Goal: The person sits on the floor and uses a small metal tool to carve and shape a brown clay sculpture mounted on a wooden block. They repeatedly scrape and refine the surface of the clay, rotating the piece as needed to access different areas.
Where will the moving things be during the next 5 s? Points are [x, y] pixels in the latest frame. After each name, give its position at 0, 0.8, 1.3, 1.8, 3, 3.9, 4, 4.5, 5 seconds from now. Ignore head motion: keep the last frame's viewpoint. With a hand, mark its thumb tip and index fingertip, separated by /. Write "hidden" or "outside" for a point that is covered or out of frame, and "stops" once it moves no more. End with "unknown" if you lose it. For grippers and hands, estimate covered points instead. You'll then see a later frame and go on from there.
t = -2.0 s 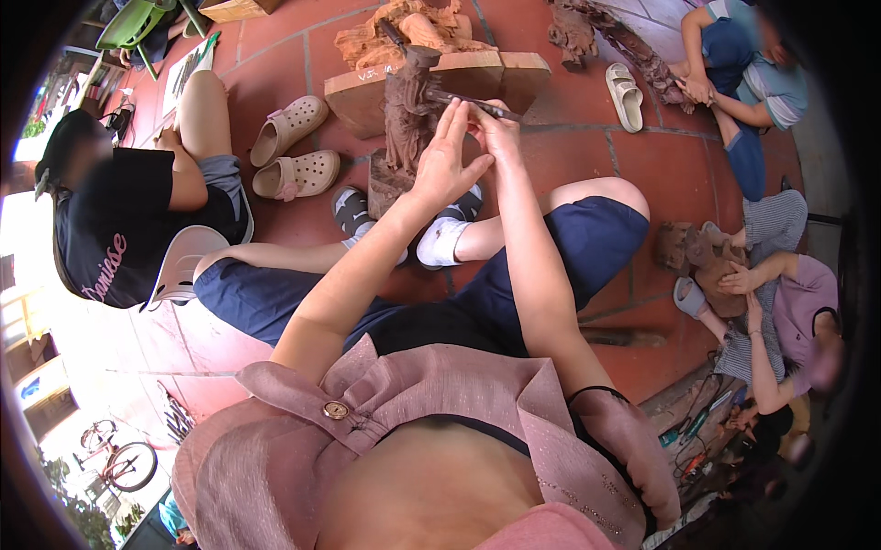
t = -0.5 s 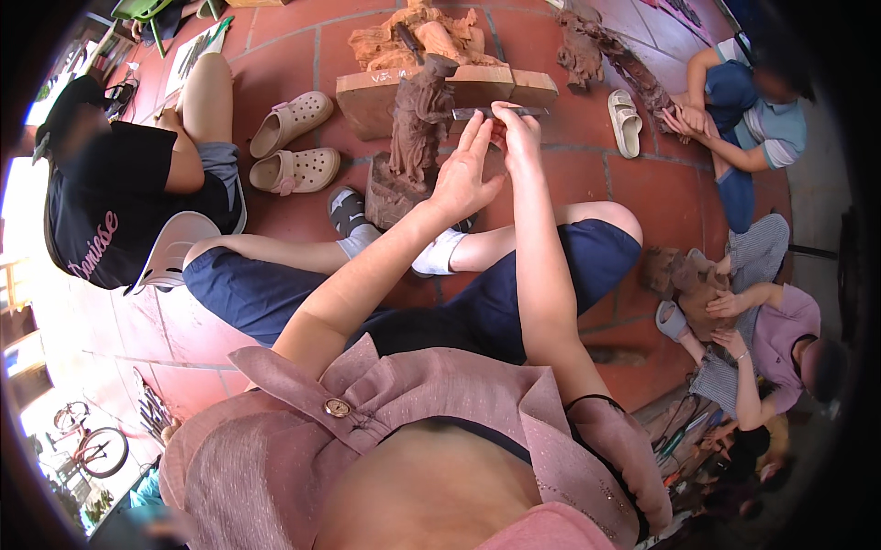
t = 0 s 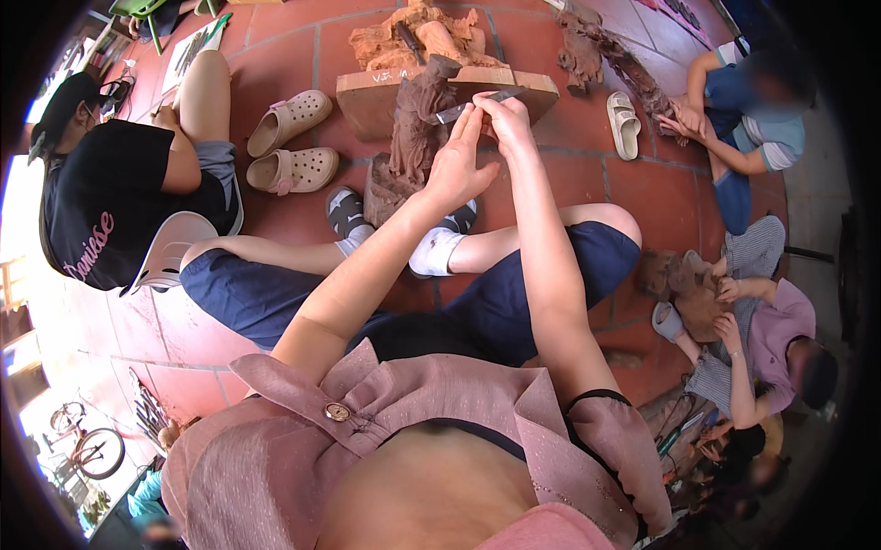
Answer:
flat metal carving chisel: [478, 104] [491, 109] [490, 100] [481, 90] [491, 104] [492, 103] [496, 100] [487, 101] [488, 98]

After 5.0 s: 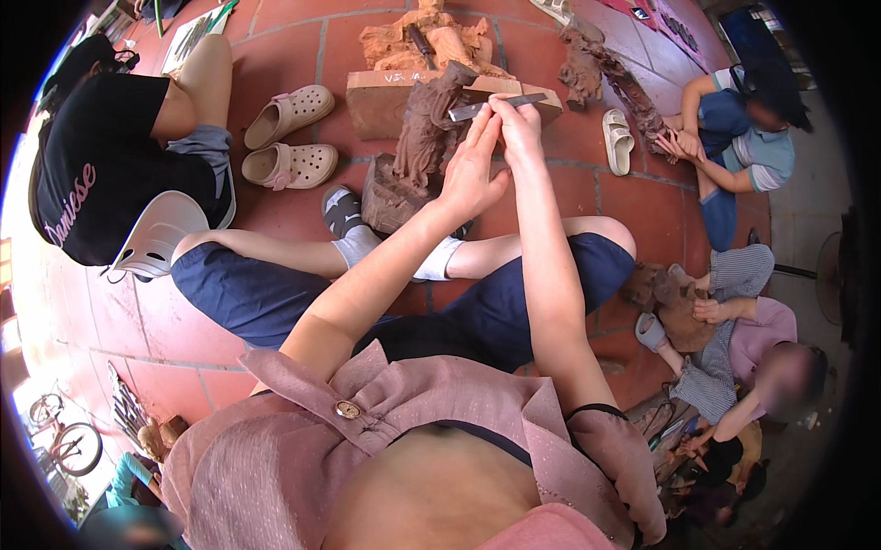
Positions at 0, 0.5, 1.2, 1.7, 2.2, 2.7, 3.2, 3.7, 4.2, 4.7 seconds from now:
flat metal carving chisel: [496, 106] [493, 106] [504, 105] [483, 105] [502, 109] [521, 142] [493, 155] [466, 138] [472, 141] [464, 135]
left hand: [503, 172]/[495, 112] [499, 166]/[495, 111] [496, 167]/[490, 113] [485, 165]/[470, 113] [489, 171]/[483, 117] [453, 169]/[456, 150] [433, 209]/[434, 194] [432, 214]/[435, 200] stops
right hand: [495, 98]/[495, 98] [488, 99]/[488, 98] [494, 98]/[494, 98] [474, 102]/[475, 98] [491, 104]/[494, 101] [514, 133]/[515, 129] [483, 144]/[494, 147] [461, 128]/[457, 126] stops

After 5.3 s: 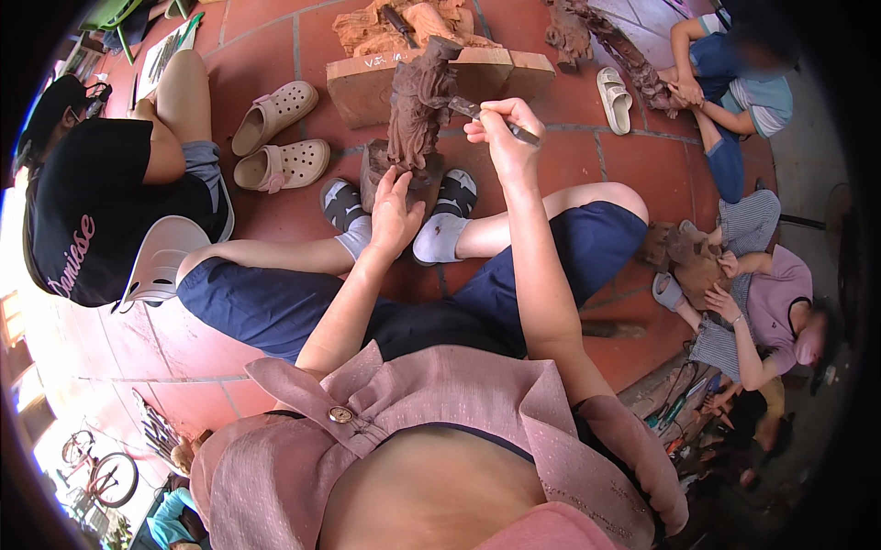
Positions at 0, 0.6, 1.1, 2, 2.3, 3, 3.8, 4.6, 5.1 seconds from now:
flat metal carving chisel: [496, 121] [485, 95] [497, 110] [472, 129] [473, 130] [477, 129] [472, 126] [474, 111] [475, 133]
left hand: [418, 204]/[405, 172] [477, 165]/[460, 104] [479, 165]/[464, 106] [456, 158]/[449, 107] [458, 163]/[451, 110] [458, 172]/[450, 116] [448, 185]/[434, 134] [454, 159]/[448, 105] [453, 161]/[457, 112]
right hand: [484, 110]/[482, 108] [479, 83]/[478, 79] [491, 97]/[487, 93] [458, 116]/[452, 112] [460, 117]/[454, 115] [465, 113]/[455, 106] [466, 115]/[457, 110] [468, 106]/[457, 102] [468, 123]/[461, 114]

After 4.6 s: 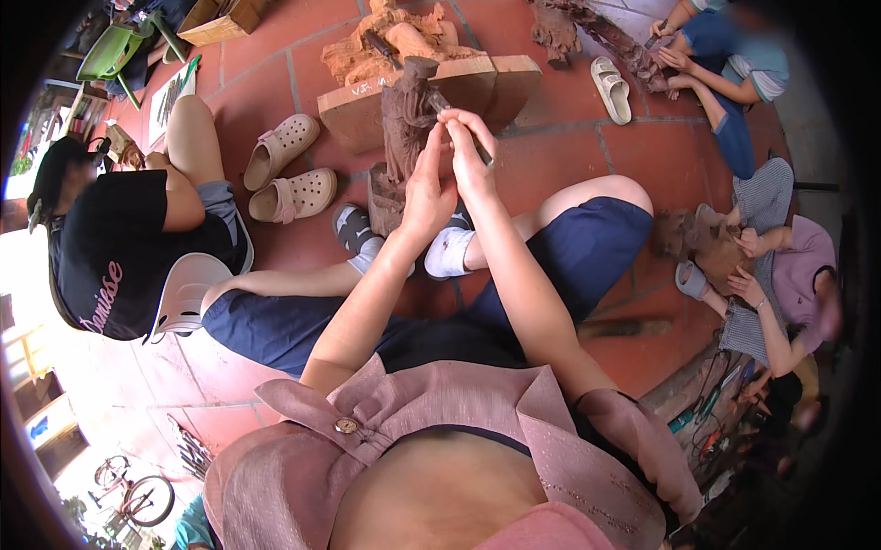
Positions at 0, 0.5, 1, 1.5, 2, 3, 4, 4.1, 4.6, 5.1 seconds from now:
flat metal carving chisel: [461, 126] [466, 147] [458, 130] [463, 150] [440, 153] [434, 148] [443, 183] [443, 181] [432, 153] [436, 185]
left hand: [450, 176]/[435, 124] [450, 178]/[445, 130] [448, 178]/[440, 127] [450, 198]/[429, 149] [433, 183]/[412, 136] [456, 165]/[442, 148] [466, 197]/[450, 182] [463, 189]/[449, 177] [443, 153]/[436, 147] [447, 190]/[440, 181]
right hand: [454, 123]/[444, 120] [457, 139]/[449, 131] [456, 125]/[445, 120] [458, 142]/[450, 135] [426, 149]/[429, 126] [429, 136]/[420, 116] [425, 171]/[427, 152] [431, 163]/[431, 145] [425, 128]/[424, 118] [432, 170]/[433, 164]

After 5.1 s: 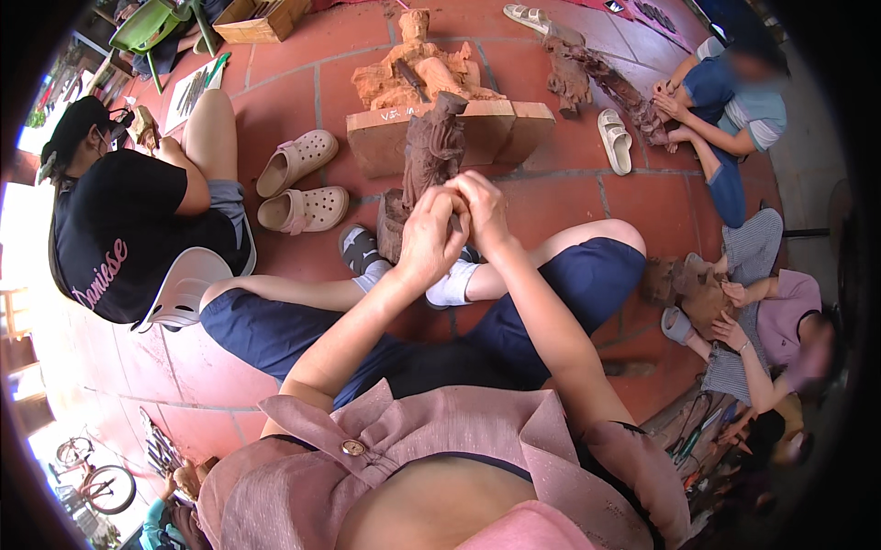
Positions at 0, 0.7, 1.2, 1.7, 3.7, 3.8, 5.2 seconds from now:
flat metal carving chisel: [453, 213] [448, 294] [498, 311] [540, 312] [608, 134] [614, 149] [657, 193]
left hand: [464, 218]/[458, 210] [436, 323]/[431, 291] [436, 345]/[435, 318] [424, 350]/[427, 327] [534, 180]/[519, 180] [542, 183]/[527, 183] [484, 278]/[490, 277]
right hand: [450, 199]/[452, 193] [448, 297]/[443, 290] [473, 313]/[467, 305] [511, 305]/[503, 294] [586, 115]/[567, 121] [596, 129]/[578, 133] [641, 162]/[620, 144]

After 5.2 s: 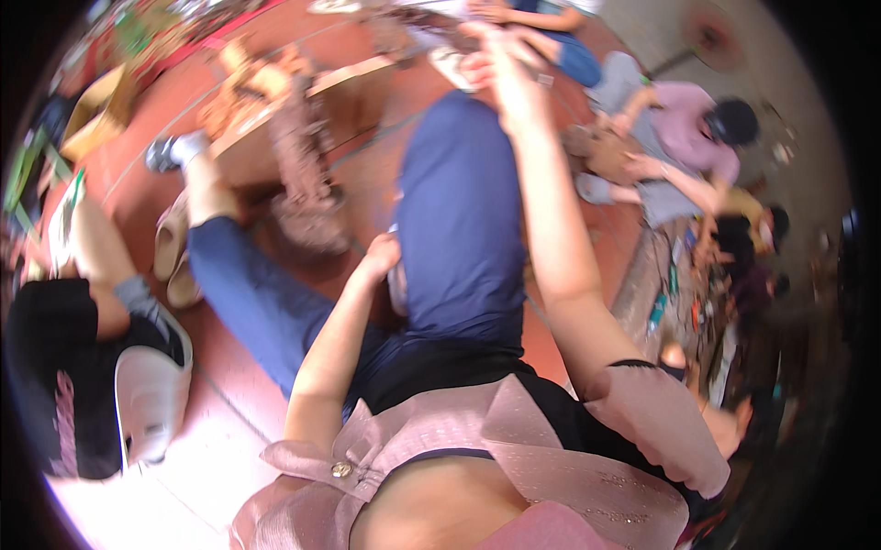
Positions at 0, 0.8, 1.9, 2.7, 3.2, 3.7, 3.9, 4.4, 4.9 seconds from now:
flat metal carving chisel: [512, 55] [376, 232] [322, 192] stops
left hand: [404, 238]/[409, 237] [356, 232]/[372, 231] [328, 207]/[337, 214] [333, 213]/[337, 221] [339, 209]/[334, 211] [336, 210]/[333, 217] [338, 210]/[334, 212] [339, 209]/[336, 214] [342, 215]/[339, 220]
right hand: [486, 36]/[462, 37] [368, 233]/[370, 227] [322, 188]/[321, 203] [324, 195]/[323, 209] [326, 184]/[322, 200] [324, 189]/[322, 205] [326, 186]/[323, 201] [326, 186]/[324, 203] [327, 192]/[326, 208]

